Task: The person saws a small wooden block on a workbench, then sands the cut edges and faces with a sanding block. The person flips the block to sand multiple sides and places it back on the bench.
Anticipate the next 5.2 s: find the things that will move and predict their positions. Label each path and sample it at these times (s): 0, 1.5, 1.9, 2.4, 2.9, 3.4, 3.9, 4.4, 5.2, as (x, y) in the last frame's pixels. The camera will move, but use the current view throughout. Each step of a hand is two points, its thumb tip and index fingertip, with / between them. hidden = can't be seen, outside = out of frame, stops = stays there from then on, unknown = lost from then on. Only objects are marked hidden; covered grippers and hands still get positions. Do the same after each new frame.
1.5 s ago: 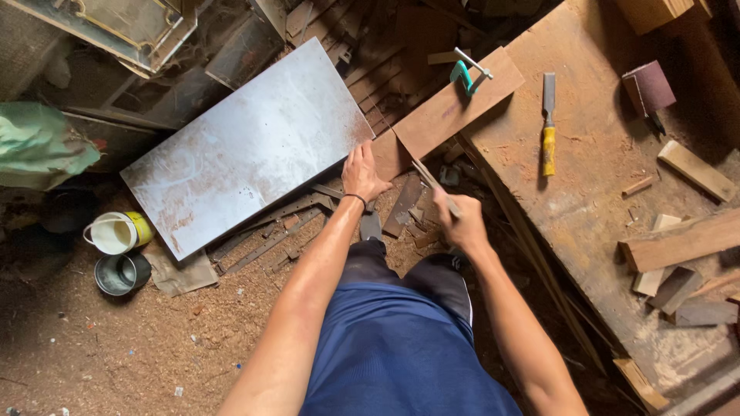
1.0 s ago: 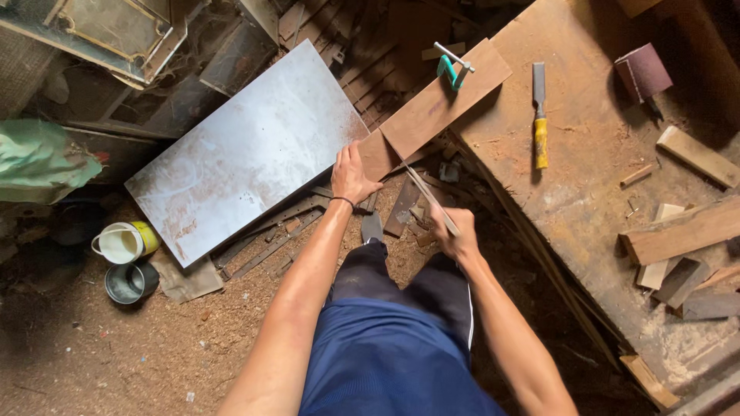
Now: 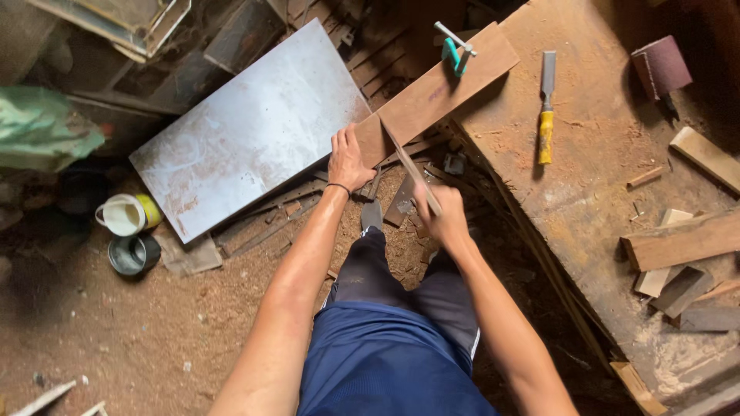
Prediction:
hand saw: (407, 164) (467, 225) (449, 204) (439, 189) (442, 196) (441, 199) (436, 189) (455, 209) (420, 166)
small wooden block: (371, 140) (382, 139) (379, 140) (379, 144) (378, 147) (379, 148) (380, 150) (384, 151) (386, 152)
left hand: (373, 174)/(352, 124) (382, 173)/(360, 126) (381, 173)/(358, 125) (382, 176)/(362, 131) (383, 179)/(361, 133) (382, 182)/(363, 136) (385, 182)/(364, 138) (386, 183)/(364, 137) (392, 184)/(369, 140)
right hand: (415, 188)/(425, 211) (500, 263)/(510, 285) (479, 249)/(486, 263) (469, 231)/(470, 245) (473, 238)/(484, 260) (467, 232)/(478, 256) (458, 218)/(472, 238) (479, 244)/(491, 267) (430, 188)/(440, 206)

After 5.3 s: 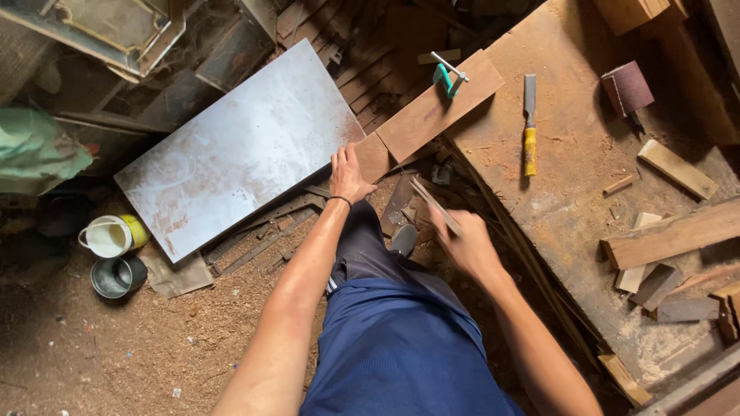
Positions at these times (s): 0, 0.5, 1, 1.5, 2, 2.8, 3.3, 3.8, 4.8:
right hand: (431, 212)/(441, 226) (433, 214)/(441, 227) (431, 213)/(440, 230) (445, 223)/(453, 239) (446, 225)/(456, 241) (436, 224)/(447, 244) (436, 231)/(442, 249) (437, 232)/(447, 255) (439, 231)/(448, 255)

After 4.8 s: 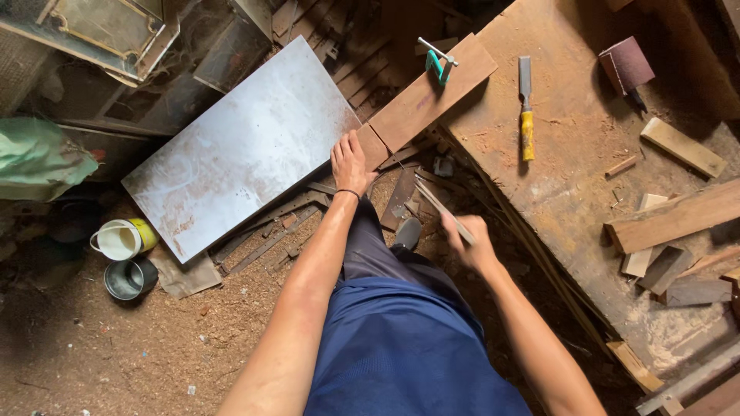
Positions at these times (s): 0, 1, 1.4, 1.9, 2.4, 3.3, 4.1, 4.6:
hand saw: (422, 188) (422, 195) (422, 199) (432, 202) (440, 183) (552, 234) (540, 183) (526, 166)
small wooden block: (370, 148) (372, 148) (372, 149) (373, 153) (372, 153) (443, 144) (474, 149) (489, 158)
left hand: (377, 173)/(352, 131) (378, 173)/(355, 129) (380, 172)/(355, 129) (380, 179)/(356, 135) (380, 180)/(352, 133) (434, 175)/(436, 113) (460, 177)/(475, 118) (494, 178)/(485, 108)
right hand: (446, 219)/(456, 243) (442, 227)/(445, 242) (440, 233)/(443, 248) (442, 226)/(450, 246) (443, 195)/(456, 216) (597, 306)/(600, 344) (590, 243)/(563, 267) (554, 258)/(574, 263)

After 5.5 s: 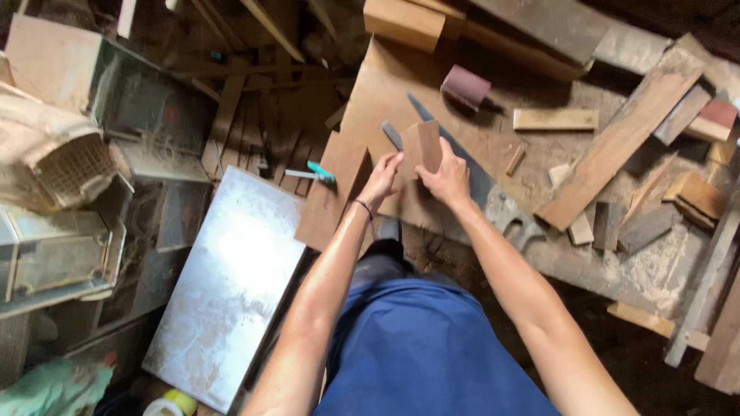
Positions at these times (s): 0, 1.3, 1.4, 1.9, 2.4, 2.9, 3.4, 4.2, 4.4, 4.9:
small wooden block: (422, 148) (415, 117) (418, 122) (431, 90) (459, 84) (464, 90) (461, 93) (454, 99) (447, 106) (452, 106)
maroon sanding block: (465, 88) (465, 88) (472, 76) (479, 85) (527, 102) (503, 84) (493, 81) (481, 100) (486, 98) (485, 93)
left hand: (400, 157)/(396, 157) (392, 124)/(418, 94) (398, 125)/(423, 104) (427, 98)/(408, 82) (444, 95)/(459, 62) (476, 70)/(462, 75) (465, 75)/(458, 83) (460, 88)/(451, 90) (451, 129)/(453, 93) (451, 134)/(447, 82)
right hand: (418, 167)/(440, 135) (452, 110)/(459, 91) (466, 112)/(478, 80) (474, 110)/(491, 81) (516, 112)/(543, 104) (499, 98)/(513, 80) (478, 90)/(495, 84) (470, 104)/(485, 97) (474, 103)/(493, 94) (472, 104)/(496, 89)

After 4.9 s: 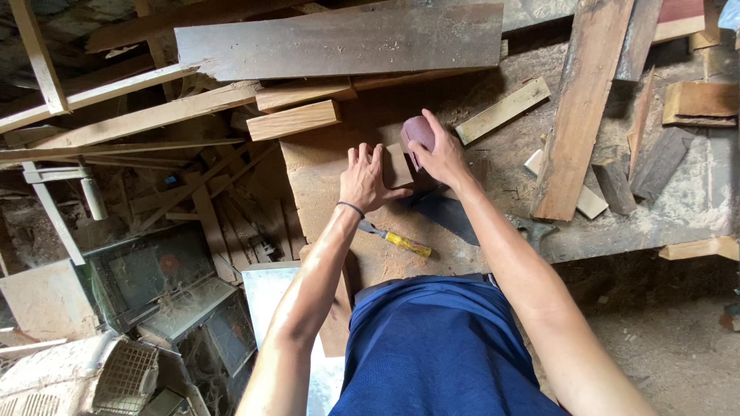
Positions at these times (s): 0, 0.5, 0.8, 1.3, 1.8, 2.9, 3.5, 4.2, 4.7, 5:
small wooden block: (394, 166) (397, 145) (393, 146) stops
maroon sanding block: (417, 139) (415, 130) (408, 136) (403, 123) (402, 117) (406, 125) (393, 117) (414, 140) (391, 124) (399, 139)
left hand: (410, 196)/(375, 143) (394, 148)/(380, 121) (381, 136)/(374, 127) (382, 138)/(376, 125) (380, 136)/(374, 124) (380, 136)/(374, 123) (380, 135)/(373, 122) (379, 135)/(372, 121) (378, 135)/(372, 121) (380, 142)/(373, 119)
right hand: (413, 145)/(428, 109) (407, 138)/(423, 100) (399, 147)/(410, 111) (396, 142)/(402, 107) (394, 132)/(399, 100) (398, 137)/(401, 107) (383, 130)/(395, 94) (407, 153)/(413, 119) (382, 141)/(389, 99) (384, 152)/(399, 111)

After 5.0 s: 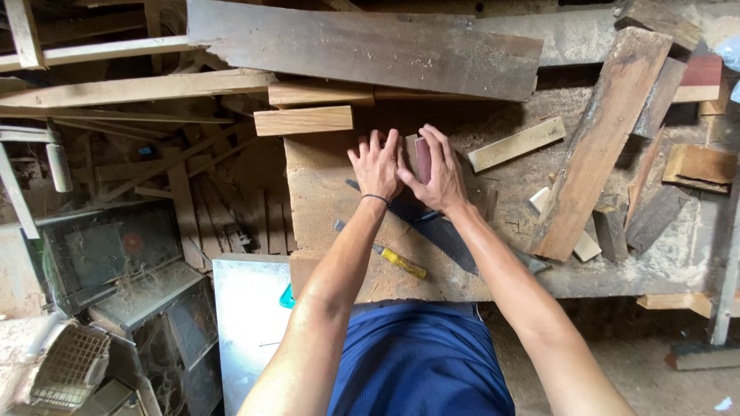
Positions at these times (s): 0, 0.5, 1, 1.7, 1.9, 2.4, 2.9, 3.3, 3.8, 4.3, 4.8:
small wooden block: (407, 156) (403, 155) (405, 159) (416, 159) (431, 155) stops
maroon sanding block: (423, 158) (416, 150) (417, 131) (479, 170) (493, 168) (469, 164) (451, 125) (449, 124) (448, 142) (452, 180) (450, 176)
left hand: (397, 154)/(393, 129) (397, 148)/(393, 129) (397, 146)/(392, 130) (426, 192)/(410, 124) (430, 187)/(420, 124) (434, 130)/(426, 117) (431, 126)/(427, 135) (429, 123)/(428, 129) stops
right hand: (405, 169)/(427, 128) (407, 158)/(416, 127) (410, 136)/(419, 110) (483, 164)/(484, 145) (493, 159)/(500, 135) (457, 162)/(476, 134) (457, 122)/(458, 105) (454, 124)/(456, 106) (451, 140)/(457, 120) (457, 164)/(455, 148) (454, 154)/(452, 138)

